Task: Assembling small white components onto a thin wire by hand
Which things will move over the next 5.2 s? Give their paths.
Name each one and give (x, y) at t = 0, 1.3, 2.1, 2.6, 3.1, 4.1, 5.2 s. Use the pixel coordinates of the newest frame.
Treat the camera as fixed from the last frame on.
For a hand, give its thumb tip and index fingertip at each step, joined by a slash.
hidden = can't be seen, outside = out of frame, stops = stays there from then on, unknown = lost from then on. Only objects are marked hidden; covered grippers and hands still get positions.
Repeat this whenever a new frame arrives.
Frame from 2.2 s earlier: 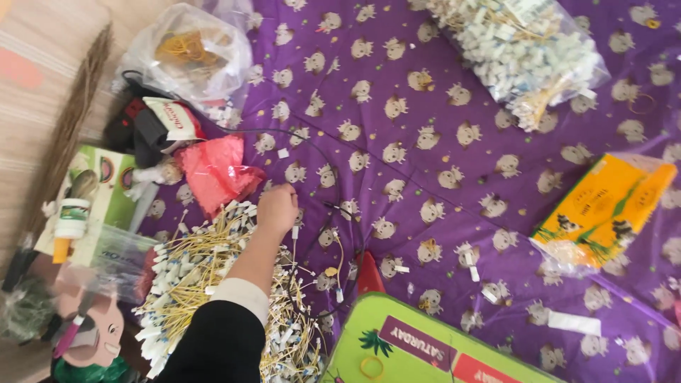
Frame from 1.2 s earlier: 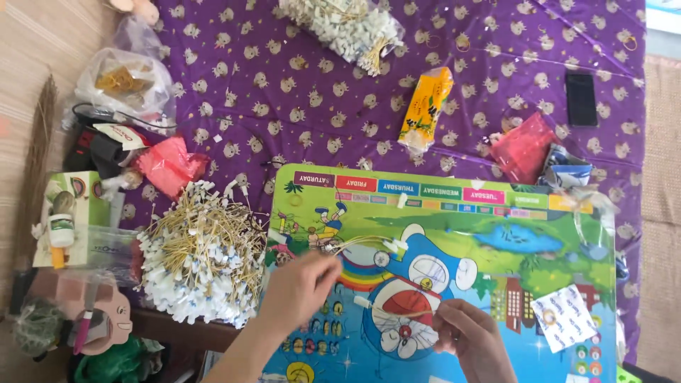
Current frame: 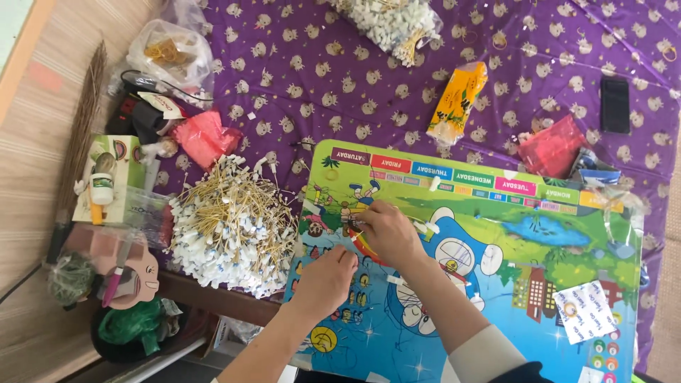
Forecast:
thin yellow wire with white tip: (410, 221) (448, 350) outside outside (397, 343) (303, 303) hidden
thin yellow wire with white and blue tip: hidden hidden hidden hidden hidden (381, 239) (364, 241)
left hand: (353, 267)/(349, 265) (447, 373)/(463, 354) outside outside (415, 350)/(404, 366) (300, 267)/(322, 274) (366, 164)/(369, 162)
right hand: (362, 223)/(360, 217) (441, 331)/(437, 341) outside/(436, 378) outside/(438, 369) (466, 319)/(449, 310) (345, 255)/(341, 246) (363, 234)/(362, 235)

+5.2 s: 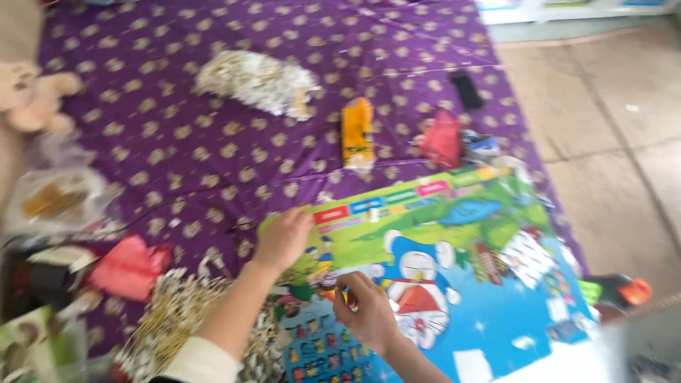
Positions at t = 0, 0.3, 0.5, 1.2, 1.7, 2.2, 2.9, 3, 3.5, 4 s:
thin yellow wire with white and blue tip: (343, 297) (534, 202) (665, 137) outside outside (449, 364) outside outside outside outside
left hand: (311, 225)/(312, 222) (304, 229)/(304, 231) (311, 232)/(306, 238) (368, 312)/(368, 310) (379, 319)/(383, 317) (451, 378)/(451, 368) outside outside outside outside
right hand: (338, 291)/(338, 293) (550, 209)/(529, 203) outside outside outside (445, 359)/(430, 365) outside/(452, 356) outside/(438, 349) outside outside

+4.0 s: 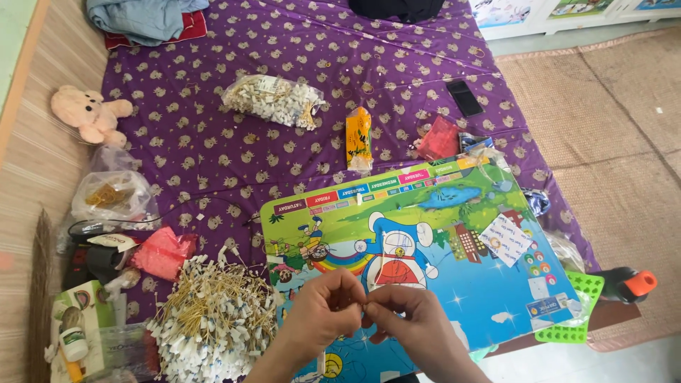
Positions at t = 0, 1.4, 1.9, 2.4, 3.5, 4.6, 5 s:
thin yellow wire with white tip: hidden (328, 304) (350, 275) (368, 252) (387, 277) (379, 291) (405, 282)
left hand: (356, 311)/(361, 304) (344, 302)/(344, 301) (376, 276)/(378, 265) (367, 260)/(371, 269) (412, 277)/(417, 271) (409, 291)/(417, 279) (393, 282)/(406, 256)
right hand: (364, 306)/(357, 311) (384, 243)/(380, 248) (376, 268)/(380, 272) outside/(658, 103) (419, 275)/(405, 282) (416, 286)/(405, 292) (418, 286)/(407, 288)

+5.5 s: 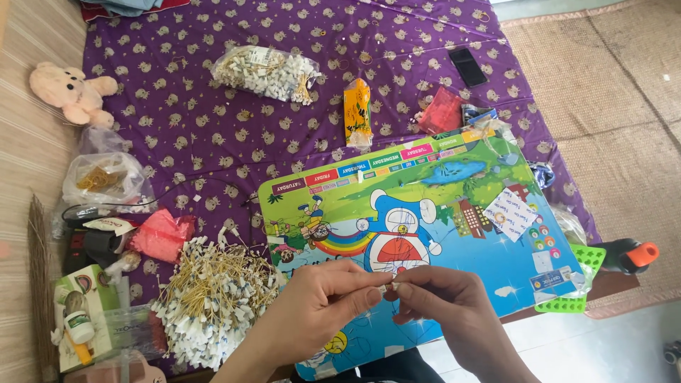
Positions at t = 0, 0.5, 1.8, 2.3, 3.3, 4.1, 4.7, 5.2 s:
thin yellow wire with white tip: (385, 287) (387, 286) (380, 288) (380, 281) (337, 297) (346, 309) (355, 324) (338, 313)
left hand: (380, 293)/(395, 275) (383, 289)/(390, 280) (379, 290)/(376, 296) (378, 282)/(376, 289) (378, 293)/(385, 286) (377, 293)/(382, 284) (376, 291)/(381, 281) (366, 299)/(375, 294)
right hand: (401, 287)/(388, 281) (401, 283)/(388, 282) (391, 287)/(382, 284) (393, 280)/(382, 278) (390, 287)/(380, 295) (394, 285)/(383, 295) (391, 283)/(383, 293) (382, 292)/(376, 303)

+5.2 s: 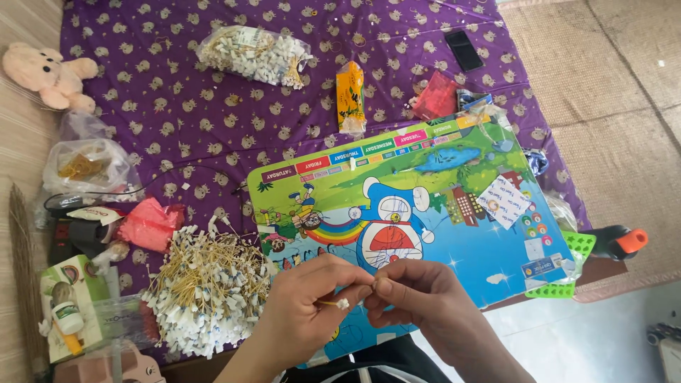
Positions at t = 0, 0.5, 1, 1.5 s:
thin yellow wire with white tip: (333, 303) (343, 316) (340, 308) (363, 285)
left hand: (362, 288)/(370, 284) (370, 290)/(374, 284) (372, 294)/(375, 289) (368, 298)/(384, 257)

